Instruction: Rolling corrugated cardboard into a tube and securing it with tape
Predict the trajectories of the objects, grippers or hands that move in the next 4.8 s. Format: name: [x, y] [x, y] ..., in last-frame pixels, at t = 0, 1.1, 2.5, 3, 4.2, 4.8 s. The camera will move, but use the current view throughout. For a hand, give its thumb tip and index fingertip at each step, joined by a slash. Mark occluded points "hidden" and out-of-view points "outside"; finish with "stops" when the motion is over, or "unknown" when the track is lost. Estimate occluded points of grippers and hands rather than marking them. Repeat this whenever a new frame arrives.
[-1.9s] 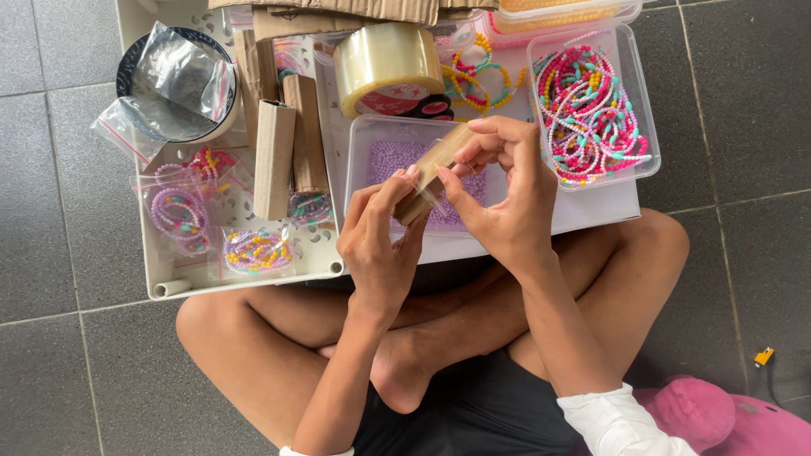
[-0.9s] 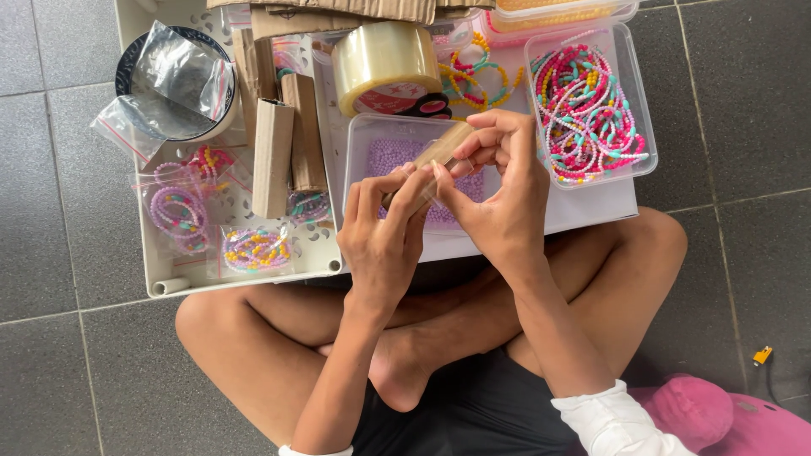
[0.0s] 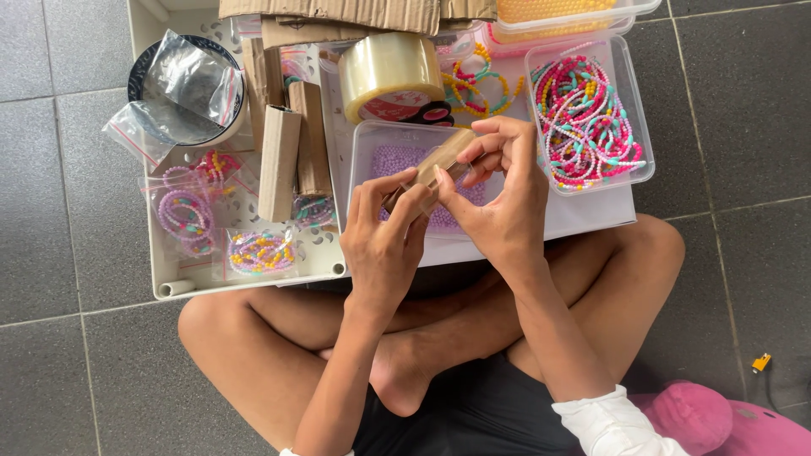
left hand: [428, 196]/[428, 192] [426, 194]/[403, 213] [447, 203]/[407, 197] [415, 191]/[404, 197] [409, 199]/[405, 189] [414, 201]/[405, 183]
right hand: [438, 174]/[478, 131] [439, 169]/[451, 154] [461, 149]/[468, 136] [459, 149]/[472, 137] [428, 185]/[423, 157] [425, 191]/[428, 142]

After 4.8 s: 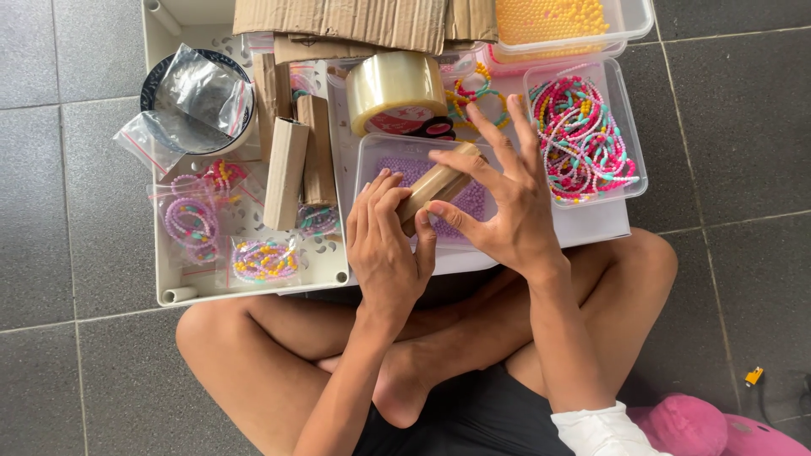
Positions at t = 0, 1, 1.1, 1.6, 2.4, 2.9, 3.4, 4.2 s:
left hand: [418, 212]/[409, 194] [418, 210]/[411, 181] [422, 210]/[412, 182] [424, 210]/[414, 182] [428, 213]/[417, 180] [430, 212]/[419, 179] [429, 213]/[419, 179] [425, 218]/[436, 169]
right hand: [429, 203]/[432, 156] [460, 173]/[477, 136] [460, 173]/[472, 140] [471, 161]/[469, 149] [475, 158]/[471, 154] [475, 159]/[472, 156] [470, 160]/[471, 157] [480, 165]/[469, 141]

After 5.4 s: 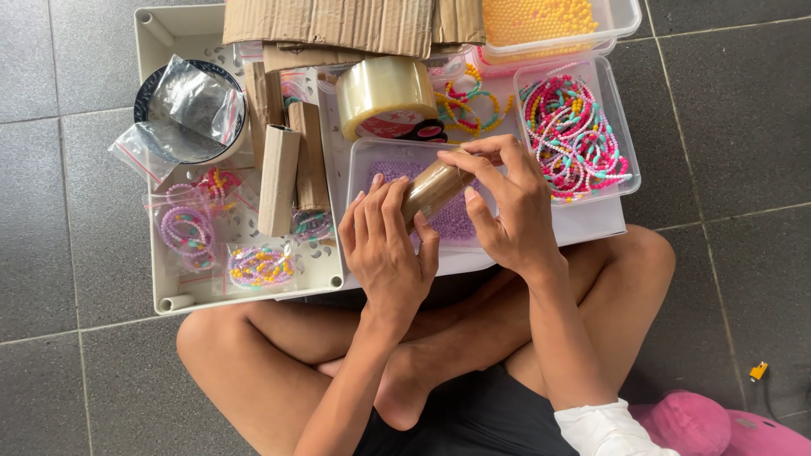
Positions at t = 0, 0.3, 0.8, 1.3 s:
right hand: [468, 189]/[441, 158] [465, 191]/[442, 157] [463, 191]/[441, 157] [449, 195]/[435, 152]

